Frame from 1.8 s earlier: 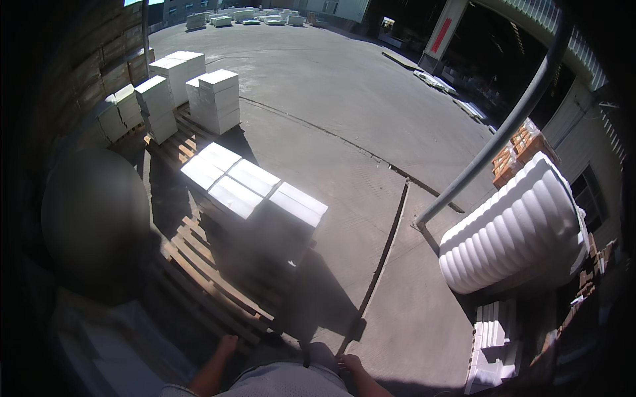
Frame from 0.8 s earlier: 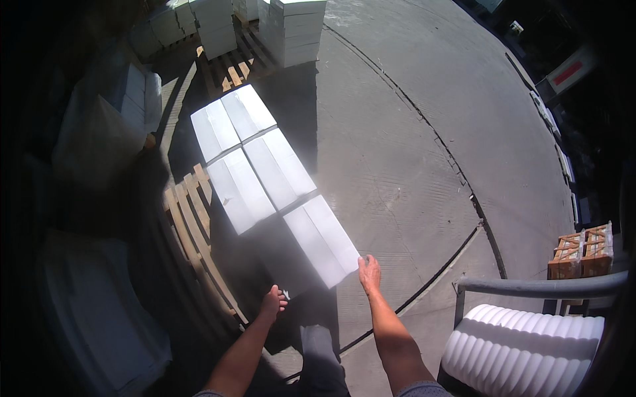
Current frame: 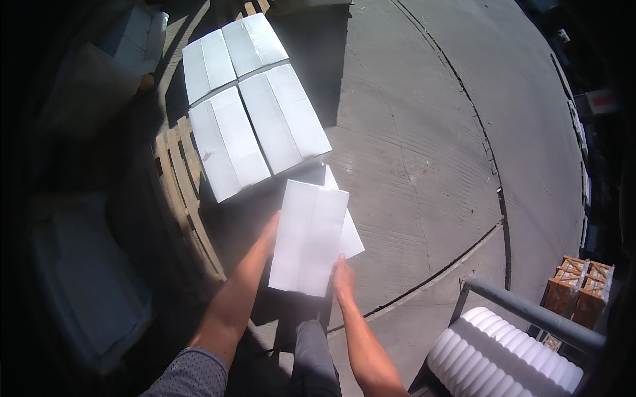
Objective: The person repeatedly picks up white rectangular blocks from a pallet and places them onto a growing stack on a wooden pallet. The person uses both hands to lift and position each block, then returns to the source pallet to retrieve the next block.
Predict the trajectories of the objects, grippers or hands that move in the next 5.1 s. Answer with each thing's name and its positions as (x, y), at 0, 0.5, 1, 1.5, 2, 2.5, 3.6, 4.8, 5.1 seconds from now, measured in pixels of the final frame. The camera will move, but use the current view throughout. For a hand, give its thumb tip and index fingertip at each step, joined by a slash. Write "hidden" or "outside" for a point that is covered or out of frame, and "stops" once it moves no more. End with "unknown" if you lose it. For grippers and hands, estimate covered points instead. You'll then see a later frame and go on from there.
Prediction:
white rectangular box: (309, 237) (305, 238) (264, 331) (196, 363) (167, 367) (140, 345) (48, 266) (48, 245) (48, 241)
left hand: (283, 211)/(295, 213) (285, 208)/(298, 213) (249, 311)/(258, 308) (194, 344)/(206, 341) (165, 346)/(175, 340) (137, 323)/(146, 318) (62, 266)/(66, 261) (64, 242)/(64, 237) (61, 234)/(62, 231)
right hand: (344, 253)/(337, 262) (341, 218)/(330, 213) (292, 305)/(285, 303) (207, 341)/(207, 334) (171, 344)/(172, 334) (147, 324)/(150, 312) (47, 253)/(52, 249) (51, 243)/(55, 243) (50, 237)/(54, 241)

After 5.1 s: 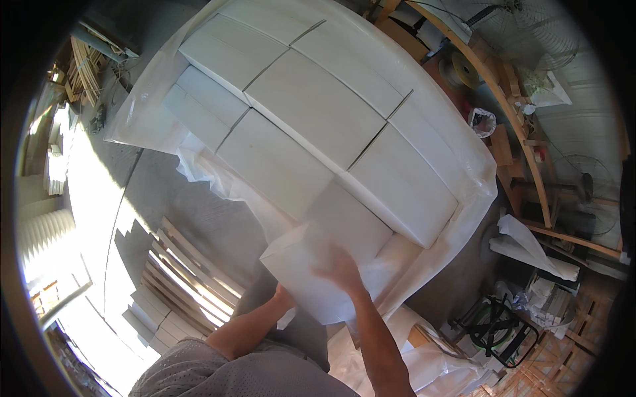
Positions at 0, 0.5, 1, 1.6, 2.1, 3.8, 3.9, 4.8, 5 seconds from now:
white rectangular box: (309, 273) (333, 243) (337, 246) (344, 236) (362, 221) stops
left hand: (296, 271)/(306, 266) (334, 253)/(329, 242) (325, 250)/(317, 239) (333, 239)/(327, 226) (271, 242)/(271, 239) (217, 195)/(217, 194) (215, 192)/(216, 190) (188, 136)/(205, 112) (192, 133)/(212, 109)
right hand: (316, 270)/(330, 243) (339, 226)/(348, 210) (332, 270)/(327, 266) (344, 250)/(344, 248) (320, 270)/(321, 265) (241, 311)/(242, 307) (239, 310)/(239, 305) (161, 281)/(163, 278) (147, 267)/(150, 263)

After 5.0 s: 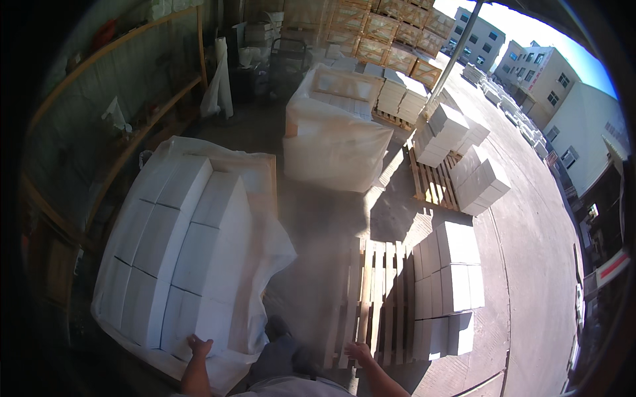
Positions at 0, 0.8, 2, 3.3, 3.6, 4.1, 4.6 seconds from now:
white rectangular box: (460, 333) (460, 333) (460, 333) (460, 333) (460, 333) (459, 334) (449, 351)
left hand: (212, 342)/(192, 334) (205, 336)/(196, 330) (299, 390)/(290, 386) (427, 357)/(421, 358) (459, 331)/(452, 326) (459, 320)/(452, 315) (437, 349)/(430, 352)
right hand: (350, 345)/(346, 345) outside outside (447, 395)/outside (466, 361)/(457, 367) (468, 348)/(458, 348) (464, 344)/(457, 347)

